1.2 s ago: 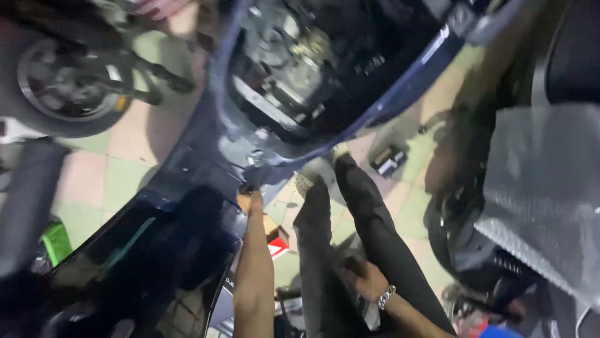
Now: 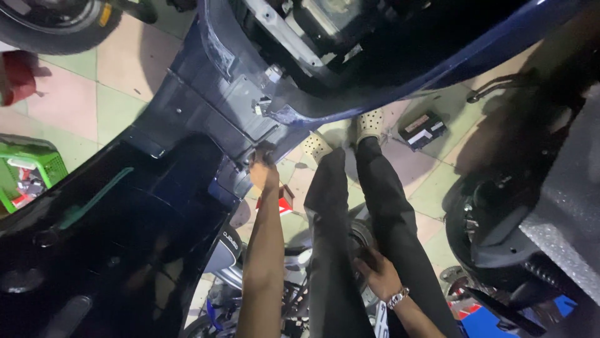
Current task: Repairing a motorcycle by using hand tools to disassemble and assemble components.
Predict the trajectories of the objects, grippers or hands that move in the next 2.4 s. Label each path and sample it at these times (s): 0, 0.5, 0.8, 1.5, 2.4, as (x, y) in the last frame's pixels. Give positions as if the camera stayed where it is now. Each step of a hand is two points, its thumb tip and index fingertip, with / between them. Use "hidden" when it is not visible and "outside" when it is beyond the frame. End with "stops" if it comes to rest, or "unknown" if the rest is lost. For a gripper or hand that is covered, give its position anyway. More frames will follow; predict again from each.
small round metal parts dish: (360, 240) (356, 237) (360, 243) (396, 261) outside
left hand: (268, 151)/(261, 146) (270, 158)/(270, 163) (262, 151)/(252, 153) (367, 228)/(367, 218) outside
right hand: (355, 258)/(355, 257) (346, 255)/(350, 262) (350, 253)/(353, 251) (396, 251)/(383, 243) outside

